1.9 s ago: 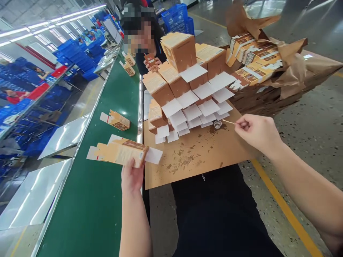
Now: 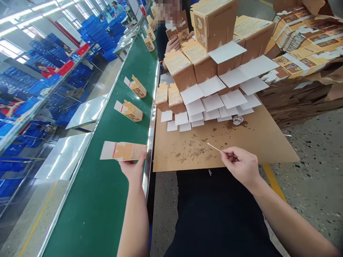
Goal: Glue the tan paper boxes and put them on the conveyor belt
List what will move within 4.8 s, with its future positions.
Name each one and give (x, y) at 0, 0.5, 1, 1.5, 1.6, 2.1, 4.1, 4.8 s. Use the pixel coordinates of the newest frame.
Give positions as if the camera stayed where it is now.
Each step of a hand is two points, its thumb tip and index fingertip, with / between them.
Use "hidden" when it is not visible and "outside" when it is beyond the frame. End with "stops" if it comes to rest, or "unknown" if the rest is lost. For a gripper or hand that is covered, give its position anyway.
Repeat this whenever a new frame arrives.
cotton glue swab: (215, 148) (245, 144) (242, 153) (207, 160) (197, 157) (196, 157) (245, 123) (201, 157)
tan paper box: (129, 151) (133, 91) stops
tan paper box: (162, 96) (162, 96) (163, 95) (164, 143) (167, 144) (169, 142) (124, 109) (124, 109)
tan paper box: hidden hidden hidden hidden hidden (161, 96) (146, 117) (171, 141)
left hand: (147, 152)/(128, 149) (130, 160)/(117, 164) (164, 94)/(160, 98) (169, 147)/(163, 138) (175, 148)/(166, 140) (180, 148)/(168, 142) (148, 125)/(147, 117) (180, 148)/(171, 141)
right hand: (222, 152)/(221, 157) (250, 148)/(249, 152) (250, 158)/(248, 163) (217, 162)/(216, 168) (207, 160)/(206, 167) (202, 160)/(203, 167) (247, 127)/(251, 132) (210, 160)/(209, 166)

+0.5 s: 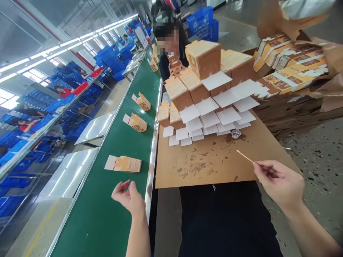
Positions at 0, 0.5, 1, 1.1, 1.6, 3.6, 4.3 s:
cotton glue swab: (246, 157) (243, 166) (209, 173) (199, 170) (198, 171) (243, 135) (203, 170)
tan paper box: (164, 114) (164, 112) (166, 158) (168, 158) (171, 157) (129, 130) (129, 130)
tan paper box: hidden hidden hidden hidden (163, 113) (149, 135) (172, 156)
left hand: (133, 175)/(120, 179) (165, 110)/(162, 113) (171, 160)/(165, 151) (176, 162)/(168, 154) (181, 162)/(170, 155) (151, 141)/(150, 132) (182, 162)/(173, 154)
right hand: (251, 161)/(250, 164) (251, 172)/(250, 177) (219, 176)/(219, 183) (209, 174)/(209, 181) (205, 173)/(206, 181) (246, 139)/(250, 144) (212, 174)/(212, 181)

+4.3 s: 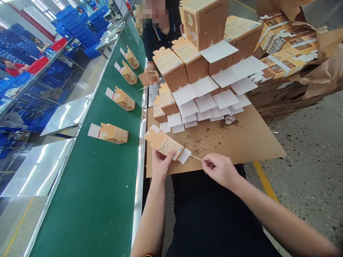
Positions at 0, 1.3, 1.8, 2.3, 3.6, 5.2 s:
cotton glue swab: (197, 158) (213, 147) (220, 141) (230, 142) (209, 151) (241, 135)
tan paper box: (165, 144) (100, 168) (115, 104) stops
tan paper box: hidden (152, 103) (152, 103) (150, 103) (171, 154) (111, 116)
left hand: (175, 151)/(164, 143) (124, 160)/(101, 165) (123, 162)/(103, 168) (154, 100)/(152, 104) (184, 159)/(166, 154) (154, 101)/(151, 103)
right hand: (206, 161)/(205, 167) (220, 151)/(220, 155) (227, 146)/(227, 148) (236, 145)/(236, 149) (215, 155)/(215, 161) (248, 140)/(247, 143)

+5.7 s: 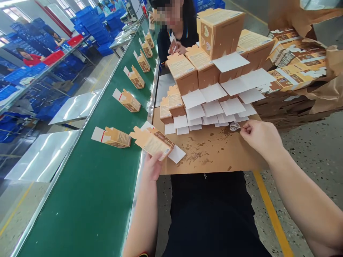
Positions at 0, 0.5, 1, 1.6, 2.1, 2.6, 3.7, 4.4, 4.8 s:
cotton glue swab: (239, 127) (190, 162) (203, 151) (211, 151) (229, 146) (243, 139) (203, 157) (207, 152) (213, 152)
tan paper box: (154, 143) (164, 142) (171, 144) (137, 151) (122, 112) stops
tan paper box: hidden hidden hidden (153, 94) (153, 94) (153, 111) (165, 148) (176, 148) (157, 154)
left hand: (161, 151)/(157, 141) (176, 150)/(165, 142) (183, 154)/(168, 146) (152, 153)/(132, 151) (117, 163)/(97, 169) (152, 115)/(152, 116) (169, 151)/(161, 143) (187, 156)/(171, 150) (176, 156)/(158, 151)
right hand: (242, 130)/(246, 133) (196, 165)/(195, 171) (209, 156)/(208, 161) (216, 155)/(216, 160) (234, 151)/(233, 154) (249, 145)/(248, 148) (212, 161)/(211, 165) (214, 156)/(213, 161) (218, 157)/(217, 162)

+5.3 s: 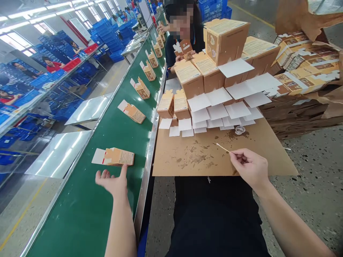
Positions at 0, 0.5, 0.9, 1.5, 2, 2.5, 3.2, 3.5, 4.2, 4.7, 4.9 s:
cotton glue swab: (224, 148) (233, 146) (219, 158) (196, 166) (218, 155) (219, 154) (250, 138) (244, 130) (237, 139) (207, 157) (198, 162)
tan paper box: (166, 104) (166, 104) (161, 143) (170, 147) (181, 152) (120, 164) (135, 114) stops
tan paper box: hidden hidden hidden hidden (159, 128) (159, 128) (159, 128) (161, 129) (158, 159) (168, 149) (170, 147)
left hand: (128, 165)/(104, 172) (165, 102)/(161, 108) (167, 148)/(162, 142) (180, 154)/(169, 146) (191, 162)/(176, 155) (141, 162)/(119, 162) (138, 148)/(132, 146) (163, 125)/(160, 127) (142, 170)/(161, 146) (173, 149)/(167, 142) (176, 148)/(169, 142)
right hand: (230, 152)/(230, 157) (240, 151)/(239, 155) (227, 163)/(226, 168) (204, 170)/(205, 177) (222, 161)/(222, 166) (225, 159)/(224, 163) (257, 145)/(257, 147) (250, 133)/(250, 136) (245, 143)/(246, 145) (216, 160)/(216, 163) (203, 165)/(204, 171)

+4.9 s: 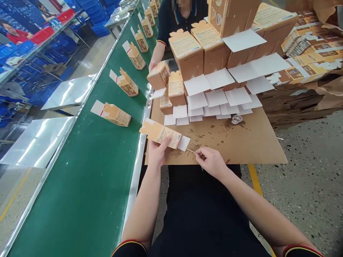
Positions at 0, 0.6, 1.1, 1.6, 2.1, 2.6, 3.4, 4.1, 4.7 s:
cotton glue swab: (191, 151) (209, 142) (217, 141) (212, 136) (248, 135) (252, 122) (192, 154) (205, 148) (209, 146)
tan paper box: (162, 135) (177, 137) (116, 140) (104, 141) (106, 129) stops
tan paper box: (159, 76) (159, 76) (159, 76) (159, 76) (159, 76) (138, 89) (163, 136) (173, 144) (105, 146)
left hand: (169, 137)/(162, 131) (187, 145)/(169, 132) (134, 140)/(107, 138) (120, 141)/(100, 143) (133, 102)/(132, 103) (139, 98)/(141, 96) (173, 145)/(161, 136) (183, 154)/(171, 145) (126, 147)/(108, 146)
right hand: (197, 154)/(197, 160) (214, 146)/(213, 151) (221, 146)/(221, 150) (218, 139)/(219, 144) (254, 143)/(254, 144) (259, 131)/(257, 132) (200, 158)/(199, 164) (213, 153)/(210, 157) (216, 150)/(216, 155)

